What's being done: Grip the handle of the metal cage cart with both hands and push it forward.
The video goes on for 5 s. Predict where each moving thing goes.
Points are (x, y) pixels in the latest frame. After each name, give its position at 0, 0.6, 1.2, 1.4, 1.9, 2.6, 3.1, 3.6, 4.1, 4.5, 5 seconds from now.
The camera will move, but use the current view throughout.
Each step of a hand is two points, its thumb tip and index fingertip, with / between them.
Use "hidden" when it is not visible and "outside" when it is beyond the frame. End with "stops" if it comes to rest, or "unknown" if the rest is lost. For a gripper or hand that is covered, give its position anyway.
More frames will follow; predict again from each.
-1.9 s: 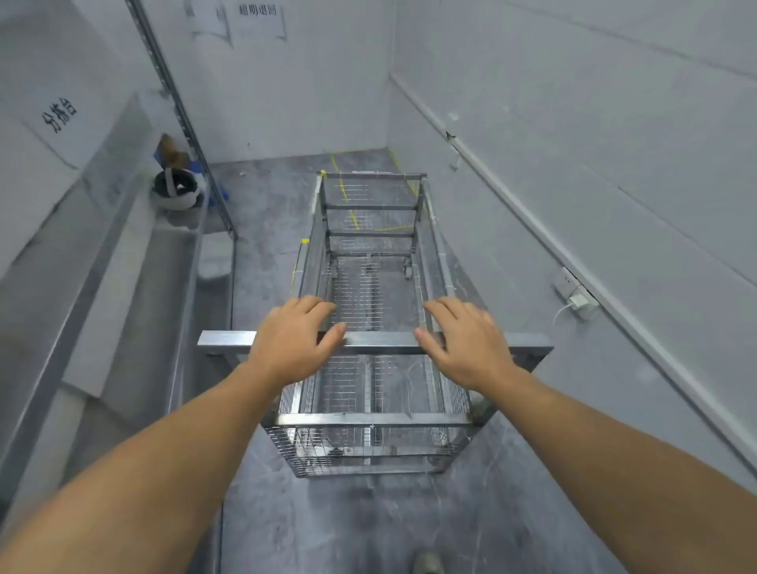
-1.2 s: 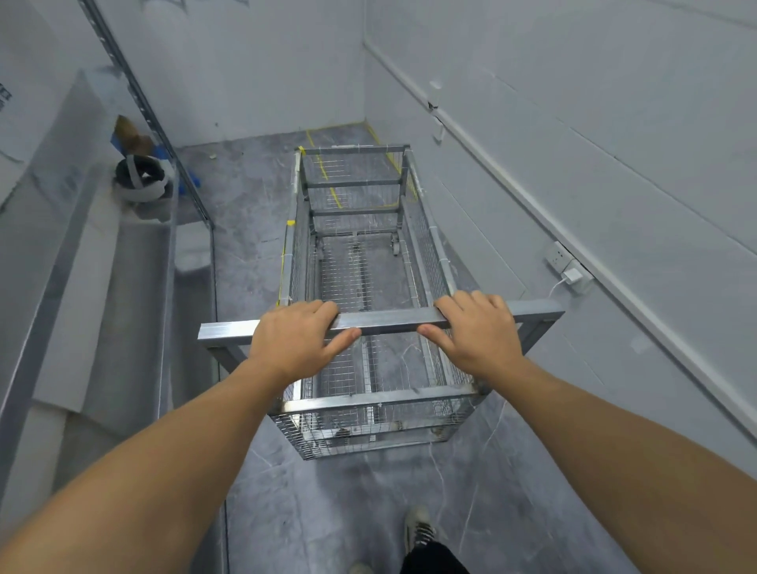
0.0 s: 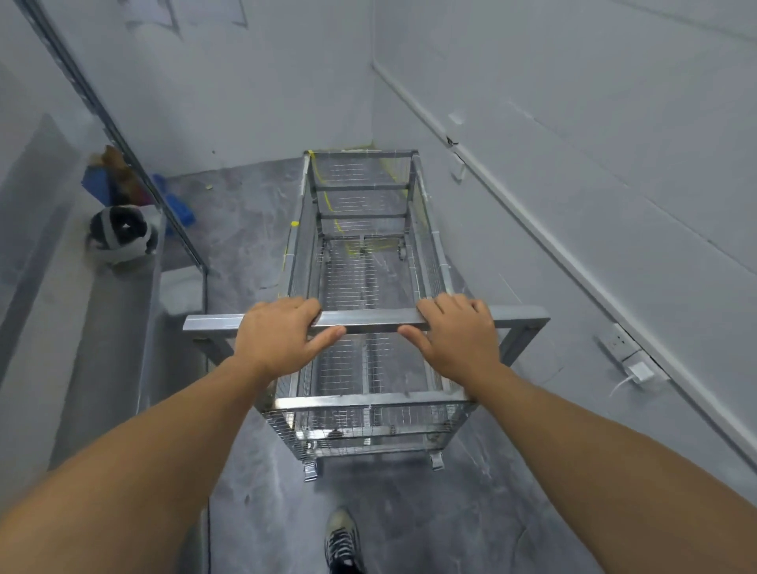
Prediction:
metal wire cage cart: (367, 293) (336, 196) (347, 134) (349, 119) (341, 92) (349, 70) (345, 57) (346, 50) stops
left hand: (343, 327)/(308, 328) (323, 216)/(300, 220) (330, 147)/(311, 153) (334, 133)/(315, 137) (333, 103)/(317, 108) (337, 78)/(323, 85) (337, 62)/(324, 68) stops
right hand: (404, 322)/(429, 316) (371, 219)/(391, 221) (366, 150)/(383, 155) (369, 134)/(385, 140) (365, 105)/(379, 111) (364, 81)/(376, 87) (361, 65)/(372, 70) (361, 60)/(372, 63) stops

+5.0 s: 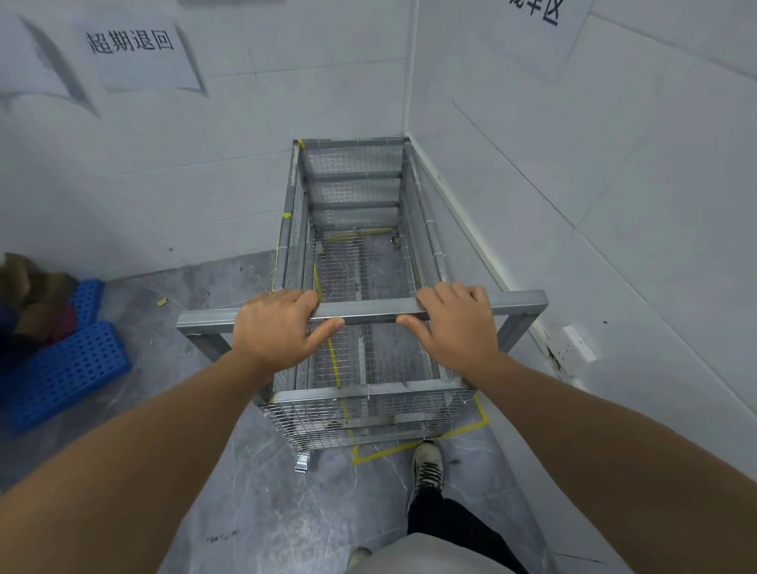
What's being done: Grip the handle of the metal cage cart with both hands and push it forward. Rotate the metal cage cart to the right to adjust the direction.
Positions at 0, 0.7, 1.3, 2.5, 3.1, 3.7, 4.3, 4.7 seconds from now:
metal wire cage cart: (361, 288) (356, 292) (344, 296) (295, 291) (294, 288) (293, 291) (230, 271) (225, 264)
left hand: (341, 316)/(307, 316) (338, 317)/(307, 314) (333, 323)/(306, 315) (253, 326)/(233, 317) (248, 326)/(232, 320) (247, 326)/(248, 312) (217, 323)/(248, 304) (219, 320)/(250, 303)
right hand: (402, 312)/(426, 304) (401, 313)/(427, 306) (388, 318)/(412, 304) (285, 318)/(318, 310) (286, 319)/(319, 310) (287, 318)/(318, 307) (273, 314)/(318, 295) (295, 299)/(356, 296)

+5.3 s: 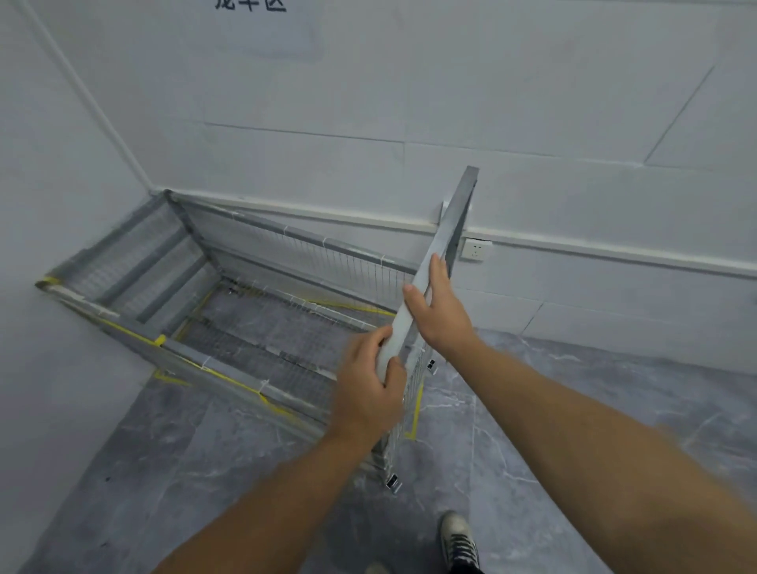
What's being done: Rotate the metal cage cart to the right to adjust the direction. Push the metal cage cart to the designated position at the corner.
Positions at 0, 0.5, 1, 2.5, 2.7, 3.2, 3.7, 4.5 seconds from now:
metal wire cage cart: (278, 322) (284, 310) (287, 307) (348, 239) (341, 239) (377, 231) (408, 237) (424, 192)
left hand: (394, 354)/(388, 324) (408, 352)/(390, 305) (402, 349)/(392, 310) (445, 245)/(426, 218) (446, 247)/(428, 220) (449, 247)/(432, 218) (448, 222)/(424, 216) (444, 200)/(426, 220)
right hand: (406, 282)/(435, 254) (408, 273)/(443, 244) (412, 269)/(448, 239) (430, 192)/(451, 171) (430, 193)/(450, 175) (434, 186)/(427, 183) (439, 188)/(421, 188) (444, 170)/(428, 168)

